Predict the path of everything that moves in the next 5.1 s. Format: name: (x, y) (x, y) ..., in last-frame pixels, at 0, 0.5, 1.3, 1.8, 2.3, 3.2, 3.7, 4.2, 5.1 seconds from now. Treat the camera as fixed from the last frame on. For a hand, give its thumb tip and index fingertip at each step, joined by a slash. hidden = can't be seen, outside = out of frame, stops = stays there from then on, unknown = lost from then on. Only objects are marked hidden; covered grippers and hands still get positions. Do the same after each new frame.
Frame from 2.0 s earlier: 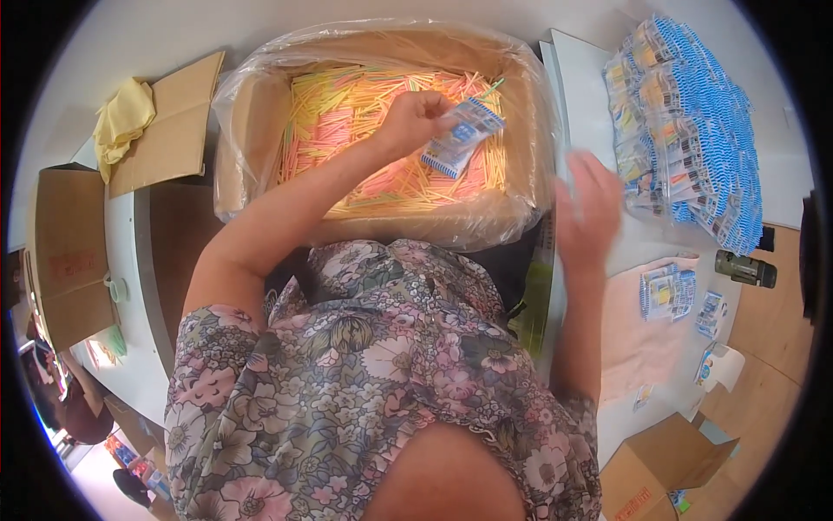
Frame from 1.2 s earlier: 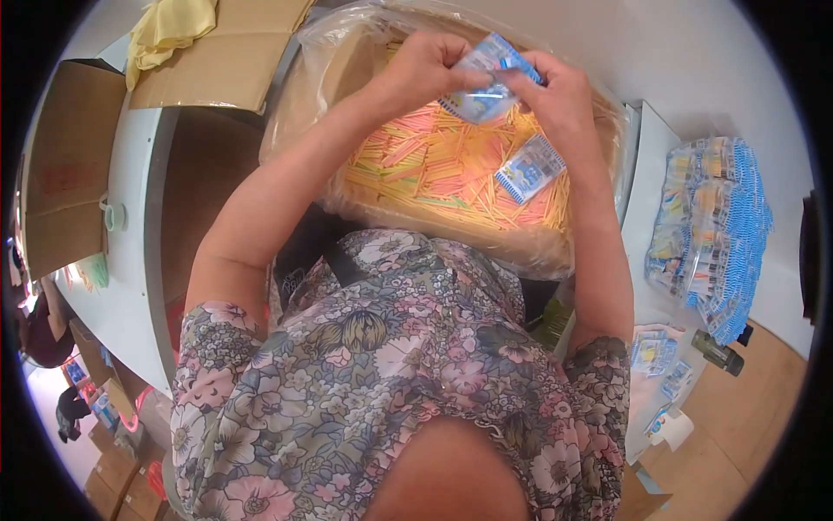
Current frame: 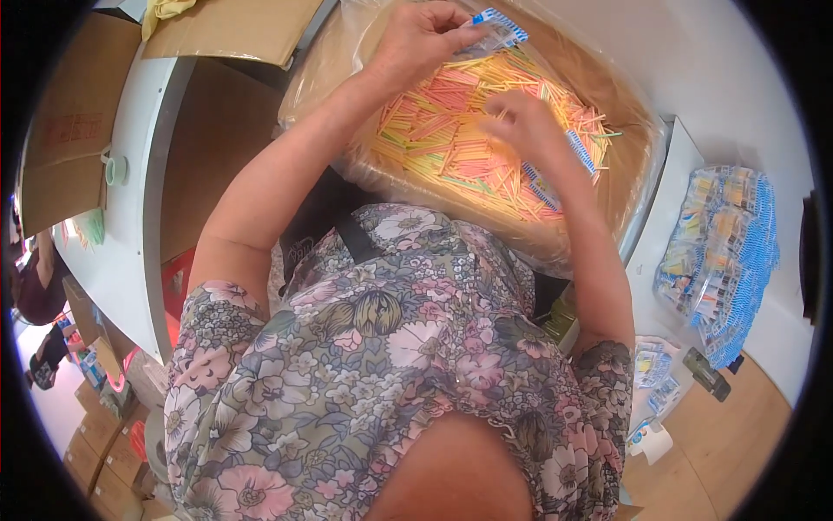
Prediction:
blue and clear plastic packet: (487, 35) (490, 37) (505, 142) (520, 151) (521, 137) (545, 139) (644, 356) (644, 360) (650, 369)
blue and clear plastic packet: (557, 171) (557, 171) (557, 171) (557, 171) (557, 171) (557, 171) (557, 171) (575, 166) (500, 71)
bunch of colorful thin sticks: hidden hidden (517, 89) (562, 108) (559, 158) (518, 139) (642, 349) (642, 355) hidden
left hand: (481, 39)/(481, 38) (484, 40)/(480, 39) (497, 141)/(486, 137) (513, 141)/(512, 140) (508, 133)/(509, 127) (514, 122)/(510, 127) (527, 145)/(522, 120) (541, 140)/(535, 112) (486, 51)/(488, 54)
right hand: (488, 116)/(493, 103) (477, 126)/(473, 120) (506, 95)/(501, 89) (534, 95)/(544, 105) (568, 122)/(570, 137) (527, 138)/(547, 117) (655, 358)/(668, 357) (662, 369)/(671, 377) (496, 135)/(499, 124)

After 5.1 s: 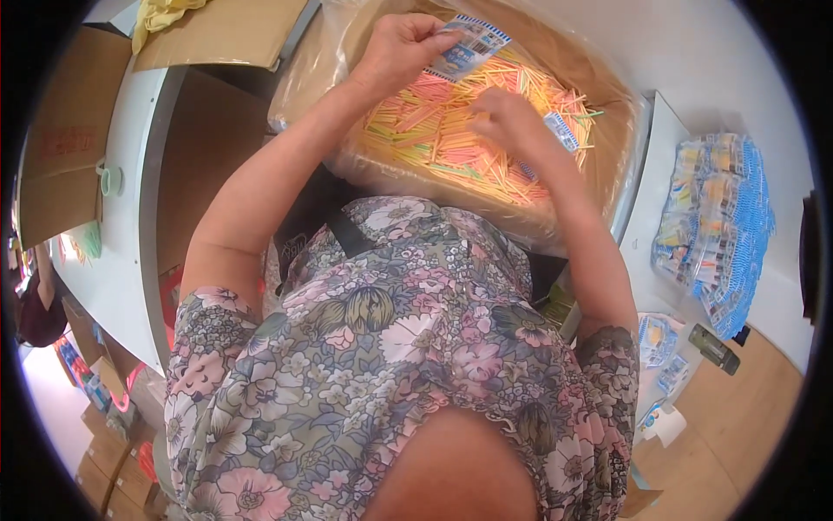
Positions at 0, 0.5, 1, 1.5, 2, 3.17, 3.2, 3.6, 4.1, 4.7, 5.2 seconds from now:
blue and clear plastic packet: (466, 47) (465, 46) (478, 125) (478, 133) (475, 113) (485, 102) (483, 102) (487, 110) (488, 109) (481, 88) (521, 131)
bunch of colorful thin sticks: hidden hidden (498, 79) (499, 81) (501, 171) (527, 179) (533, 168) (525, 101) (514, 93) (497, 82) (508, 121)
left hand: (458, 39)/(461, 42) (464, 43)/(465, 47) (481, 124)/(476, 127) (478, 123)/(477, 117) (484, 102)/(486, 107) (478, 100)/(476, 100) (476, 100)/(475, 100) (481, 113)/(485, 108) (481, 106)/(485, 106) (479, 79)/(485, 86) (527, 107)/(525, 119)
right hand: (476, 121)/(479, 110) (467, 130)/(464, 126) (484, 85)/(485, 92) (469, 74)/(487, 87) (496, 172)/(507, 176) (512, 153)/(527, 161) (518, 141)/(533, 151) (516, 74)/(522, 90) (498, 51)/(519, 62) (518, 57)/(517, 40) (538, 111)/(546, 62)

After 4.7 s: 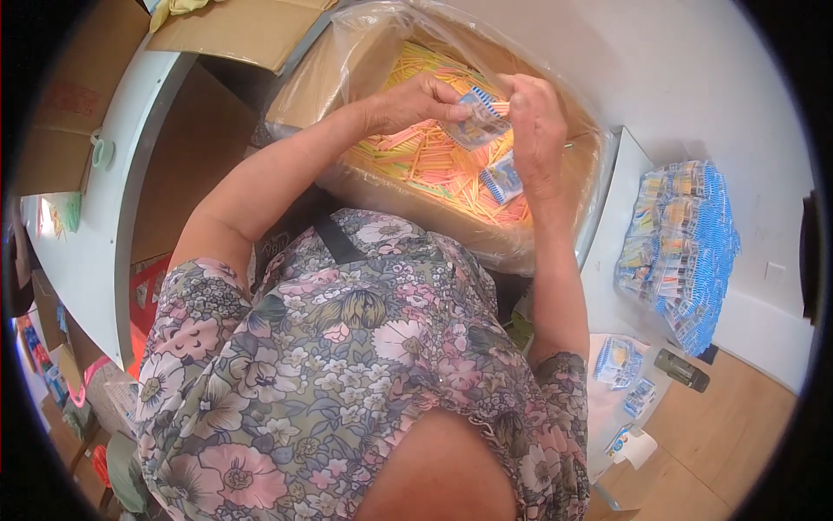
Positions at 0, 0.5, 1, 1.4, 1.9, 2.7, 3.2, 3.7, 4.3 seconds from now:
blue and clear plastic packet: (475, 120) (501, 154) (559, 231) (613, 358) (624, 352) stops
blue and clear plastic packet: (505, 178) (505, 178) (505, 178) (505, 178) (524, 155) (466, 78) (463, 81) (477, 155) (483, 135)
bunch of colorful thin sticks: (487, 117) (491, 153) (536, 222) (605, 356) hidden hidden hidden hidden hidden
bunch of colorful thin sticks: hidden hidden hidden hidden hidden hidden (459, 140) (494, 128) (481, 207)
left hand: (469, 115)/(472, 123) (509, 141)/(505, 153) (554, 204)/(538, 210) (491, 151)/(492, 125) (492, 139)/(486, 126) (441, 77)/(441, 85) (447, 86)/(451, 91) (463, 154)/(463, 156) (470, 131)/(470, 139)
right hand: (508, 96)/(506, 83) (521, 143)/(528, 103) (558, 224)/(577, 212) (620, 361)/(631, 360) (634, 350)/(650, 354) (443, 158)/(441, 161) (453, 149)/(459, 148) (481, 124)/(481, 135) (478, 199)/(488, 203)

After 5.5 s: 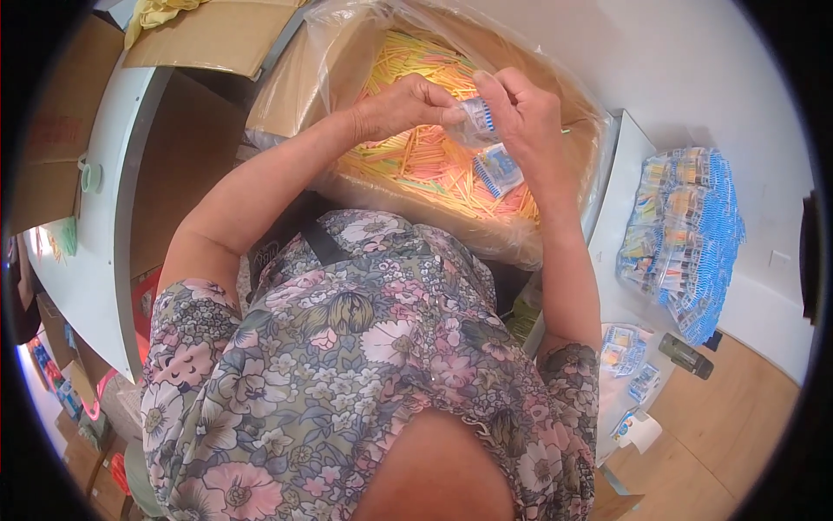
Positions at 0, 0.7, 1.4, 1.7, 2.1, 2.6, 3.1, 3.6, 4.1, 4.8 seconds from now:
blue and clear plastic packet: (474, 122) (611, 320) (616, 348) (622, 351) stops
blue and clear plastic packet: (500, 169) (500, 169) (498, 144) (498, 138) (499, 99) (444, 75) (440, 122) (467, 160) (461, 176) (444, 187)
bunch of colorful thin sticks: (474, 126) (604, 318) (610, 347) hidden hidden hidden hidden hidden hidden hidden
bunch of colorful thin sticks: hidden hidden hidden hidden hidden hidden hidden (486, 113) (494, 124) (501, 129)
left hand: (461, 119)/(464, 124) (430, 125)/(432, 120) (488, 149)/(479, 121) (485, 126)/(482, 104) (491, 97)/(495, 100) (437, 76)/(442, 78) (435, 120)/(442, 121) (460, 156)/(464, 155) (455, 169)/(455, 171) (440, 186)/(444, 186)
right hand: (485, 88)/(493, 103) (621, 320)/(631, 308) (634, 352)/(645, 356) (618, 297)/(633, 295) (511, 110)/(506, 112) (436, 154)/(434, 154) (457, 136)/(466, 140) (478, 115)/(476, 115) (466, 119)/(469, 126) (470, 122)/(477, 131)

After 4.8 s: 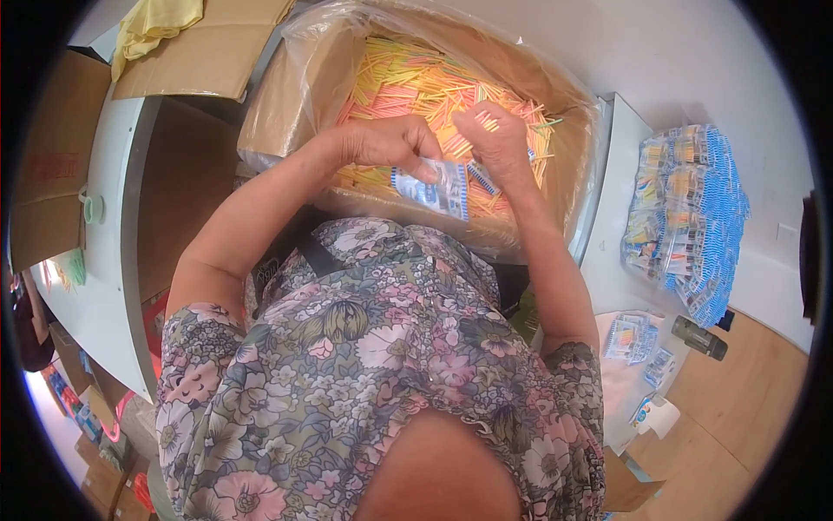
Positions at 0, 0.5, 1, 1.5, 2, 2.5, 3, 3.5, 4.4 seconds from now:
blue and clear plastic packet: (433, 188) (449, 172) (449, 130) (460, 135) (464, 129) (599, 297) (625, 333) (640, 340) (640, 340)
blue and clear plastic packet: (487, 173) (487, 173) (487, 173) (487, 173) (487, 173) (487, 173) (491, 139) (487, 126) (369, 45)
bunch of colorful thin sticks: (487, 122) (480, 132) (513, 137) (495, 134) (460, 138) (588, 296) (618, 331) hidden hidden
left hand: (430, 186)/(435, 186) (445, 169)/(448, 171) (441, 130)/(442, 131) (444, 145)/(453, 136) (448, 132)/(453, 135) (418, 128)/(422, 123) (480, 146)/(465, 116) (471, 121)/(462, 113) (362, 45)/(365, 54)
right hand: (455, 119)/(464, 127) (447, 126)/(456, 133) (515, 109)/(518, 121) (490, 102)/(497, 114) (483, 100)/(487, 100) (606, 295)/(617, 280) (634, 340)/(645, 347) (628, 296)/(644, 292) (398, 140)/(399, 133)

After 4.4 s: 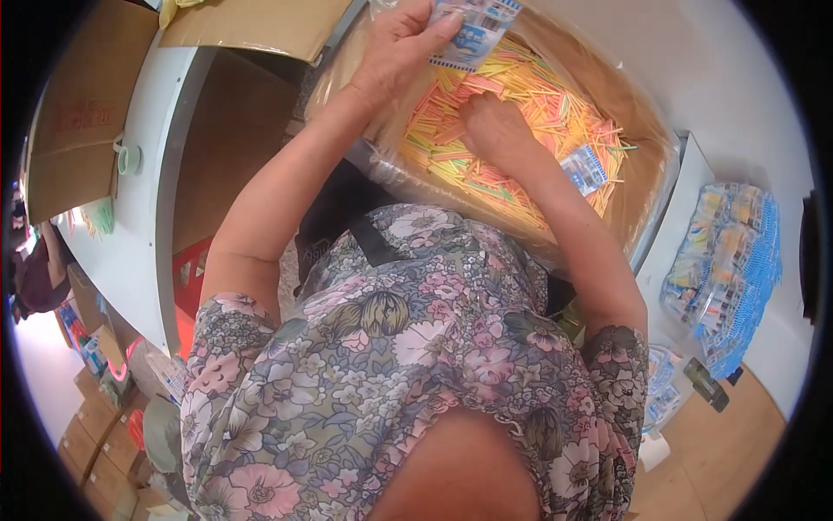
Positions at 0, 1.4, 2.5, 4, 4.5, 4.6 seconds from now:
blue and clear plastic packet: (471, 30) hidden (508, 184) hidden (504, 175) (499, 164)
left hand: (455, 25)/(456, 35) (496, 109)/(496, 100) (518, 164)/(511, 160) (523, 159)/(518, 148) (517, 171)/(517, 162) (509, 160)/(513, 149)
right hand: (470, 127)/(472, 120) (512, 119)/(506, 125) (525, 93)/(504, 91) (493, 113)/(509, 99) (574, 117)/(574, 122) (583, 115)/(583, 126)

